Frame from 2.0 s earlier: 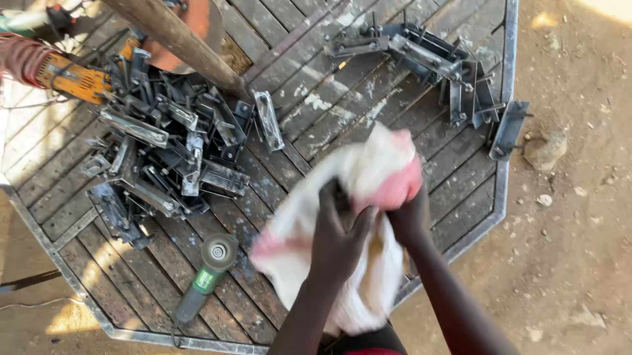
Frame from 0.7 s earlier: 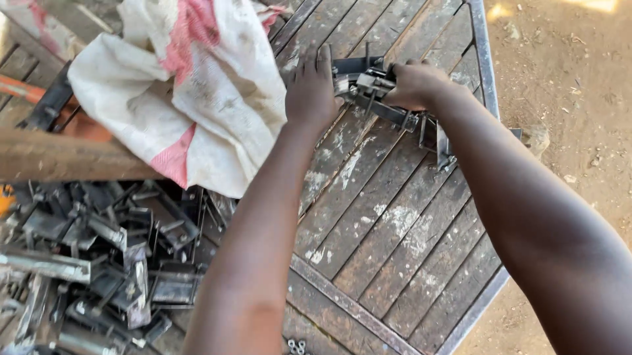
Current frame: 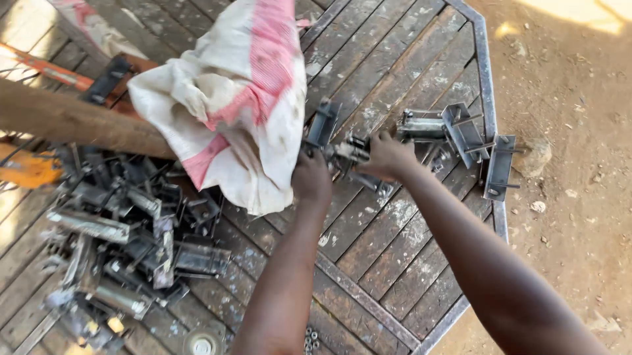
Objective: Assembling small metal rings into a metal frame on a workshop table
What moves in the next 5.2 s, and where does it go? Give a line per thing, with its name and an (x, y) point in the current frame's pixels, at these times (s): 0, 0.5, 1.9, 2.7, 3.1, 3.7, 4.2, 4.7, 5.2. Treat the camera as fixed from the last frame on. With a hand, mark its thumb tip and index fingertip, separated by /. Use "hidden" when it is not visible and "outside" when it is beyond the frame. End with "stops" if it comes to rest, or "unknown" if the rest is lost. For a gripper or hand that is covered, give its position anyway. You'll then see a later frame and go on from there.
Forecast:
white and pink woven sack: (232, 108) (272, 177) (275, 145) stops
steel bracket with bolts: hidden hidden hidden (283, 353) outside outside stops
steel angle bracket: hidden hidden hidden (338, 321) (324, 313) outside outside outside outside
steel bracket with bolts: hidden hidden hidden hidden hidden (347, 293) (347, 293) (347, 293) (346, 268)
blue-grey steel bracket: (322, 125) hidden (295, 242) stops
steel bracket with bolts: (423, 125) (423, 125) (330, 181) stops
left hand: (319, 167)/(313, 155) (310, 291)/(303, 274) (352, 213)/(336, 198) outside/(286, 353) outside (291, 347)/(334, 326) outside outside outside
right hand: (351, 169)/(371, 140) (350, 303)/(357, 243) (354, 238)/(356, 193) outside/(290, 348) (332, 322)/(334, 283) outside outside (359, 296)/(362, 277) (358, 286)/(365, 264)

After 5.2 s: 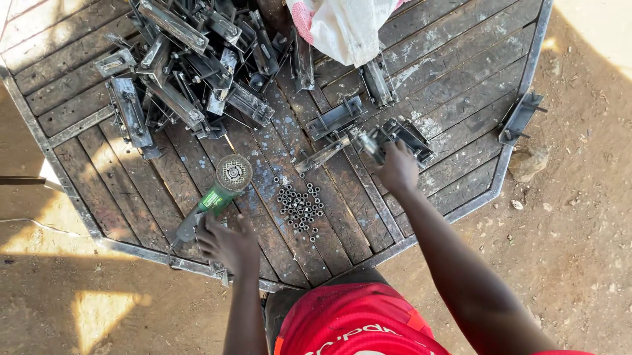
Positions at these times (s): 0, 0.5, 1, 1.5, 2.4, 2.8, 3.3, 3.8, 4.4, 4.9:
steel bracket with bolts: (370, 148) (387, 154) (304, 226) (296, 215) (302, 226) (296, 244) (246, 241) stops
steel angle bracket: (383, 150) (383, 150) (383, 150) (383, 150) (383, 150) (383, 150) (383, 150) (383, 150) (381, 154) (368, 190)
left hand: (239, 220)/(210, 214) (319, 178)/(320, 176) (293, 211)/(314, 217) (294, 202)/(290, 202) (282, 219)/(292, 212) (280, 231)/(282, 225) (222, 249)/(225, 244) (301, 213)/(303, 219) (362, 191)/(362, 198) (381, 197)/(360, 194)
right hand: (373, 169)/(385, 152) (383, 161)/(381, 152) (348, 177)/(356, 162) (353, 189)/(352, 188) (320, 243)/(318, 236) (292, 253)/(297, 238) (255, 251)/(260, 232) (364, 175)/(388, 151) (369, 184)/(390, 165) (380, 209)/(373, 195)

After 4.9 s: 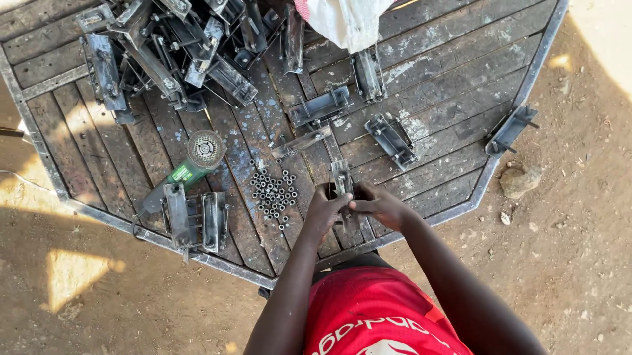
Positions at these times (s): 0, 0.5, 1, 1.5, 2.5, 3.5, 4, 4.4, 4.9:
steel angle bracket: (178, 216) (178, 216) (178, 216) (178, 216) (178, 216) (168, 206) (243, 225) (279, 203) (272, 227)
steel angle bracket: (342, 184) (327, 206) (323, 205) (310, 197) (267, 236) (244, 241) stops
narrow steel plate with two bolts: hidden hidden hidden hidden (324, 195) (314, 200) (284, 205) (317, 193) (318, 209)
left hand: (353, 194)/(335, 188) (304, 181)/(307, 191) (314, 200)/(315, 193) (301, 200)/(297, 190) (237, 216)/(264, 221) (184, 218)/(158, 215) (218, 212)/(236, 202) (286, 218)/(284, 216) (262, 219)/(264, 219)
right hand: (348, 205)/(345, 191) (342, 198)/(336, 195) (326, 195)/(318, 192) (309, 208)/(298, 207) (308, 179)/(308, 182) (310, 195)/(307, 196) (281, 188)/(275, 201) (323, 178)/(312, 191) (325, 198)/(318, 210)

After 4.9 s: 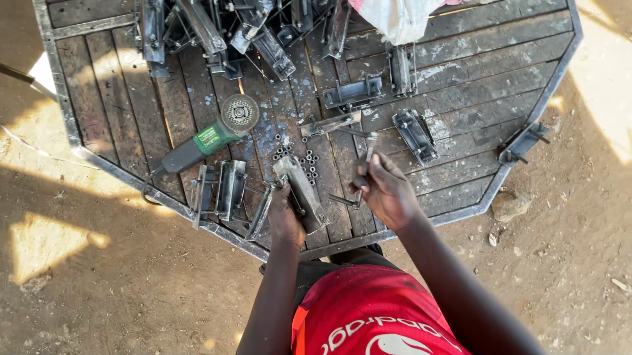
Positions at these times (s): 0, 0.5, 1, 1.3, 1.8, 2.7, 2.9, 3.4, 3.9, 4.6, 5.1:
steel angle bracket: (301, 194) (313, 194) (310, 199) (312, 198) (272, 201) (219, 202) stops
narrow steel plate with two bolts: (364, 171) (345, 195) (337, 199) (323, 193) hidden hidden hidden hidden hidden hidden hidden
steel bracket with bolts: (415, 136) (415, 136) (415, 136) (415, 136) (415, 136) (407, 143) (387, 167) (328, 175) (289, 190) (249, 168) (225, 143)
left hand: (290, 187)/(290, 188) (294, 177)/(288, 178) (290, 184)/(290, 178) (300, 182)/(309, 177) (291, 193)/(265, 194) (284, 202)/(267, 197) (322, 191)/(309, 186) (309, 149)/(323, 157) (278, 171)/(284, 181) (257, 144)/(229, 144) (237, 136)/(208, 134)
right hand: (374, 160)/(364, 172) (347, 179)/(340, 192) (340, 186)/(333, 200) (325, 184)/(332, 180) (284, 231)/(287, 220) (394, 173)/(418, 153) (382, 182)/(383, 173) (338, 193)/(343, 167) (314, 208)/(320, 193) (278, 215)/(284, 189) (254, 220)/(246, 207)

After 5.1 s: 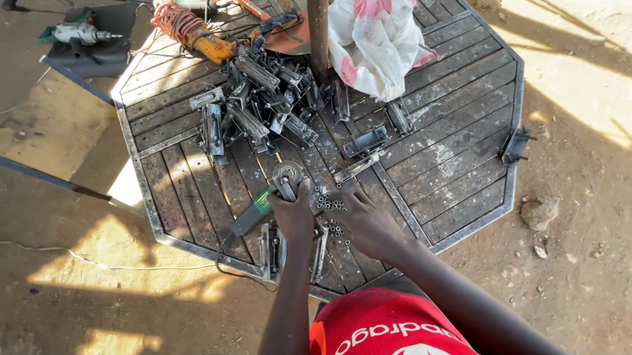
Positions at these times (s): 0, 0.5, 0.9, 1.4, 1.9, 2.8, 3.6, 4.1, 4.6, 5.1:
steel bracket with bolts: (289, 193) (304, 195) (296, 198) (308, 199) (310, 200) (315, 198) (324, 199) (313, 196) (312, 194) (319, 196)
small metal nut: hidden hidden hidden hidden hidden (350, 208) (344, 188) (343, 193) (343, 193) (345, 188)
left hand: (301, 182)/(276, 190) (323, 188)/(299, 195) (312, 190)/(288, 198) (328, 186)/(305, 193) (325, 191)/(301, 195) (326, 194)/(310, 198) (339, 195)/(327, 198) (330, 195)/(318, 196) (328, 195)/(318, 197) (337, 199)/(325, 200)
right hand: (339, 226)/(330, 221) (341, 211)/(337, 205) (338, 223)/(329, 216) (343, 213)/(348, 220) (356, 226)/(351, 223) (352, 210)/(352, 218) (352, 186)/(351, 201) (347, 198)/(342, 191) (349, 195)/(342, 191) (347, 183)/(346, 189)

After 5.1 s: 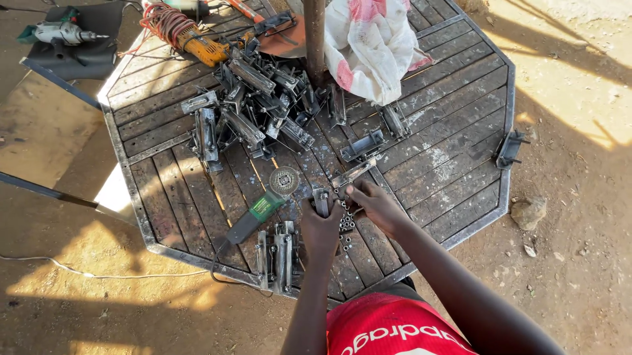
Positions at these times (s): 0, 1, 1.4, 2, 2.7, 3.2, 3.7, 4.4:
steel bracket with bolts: (322, 204) (324, 206) (323, 207) (324, 205) (325, 207) (338, 222) stops
left hand: (338, 205)/(325, 206) (340, 208)/(328, 206) (339, 207)/(327, 205) (340, 206)/(327, 204) (344, 205)/(329, 200) (332, 205)/(327, 198) (342, 201)/(328, 200) (332, 202)/(339, 208)
right hand: (348, 189)/(347, 195) (349, 196)/(351, 204) (347, 205)/(347, 197) (350, 199)/(351, 202) (356, 195)/(359, 207) (359, 188)/(359, 194) (368, 206)/(355, 203) (365, 200)/(349, 192)

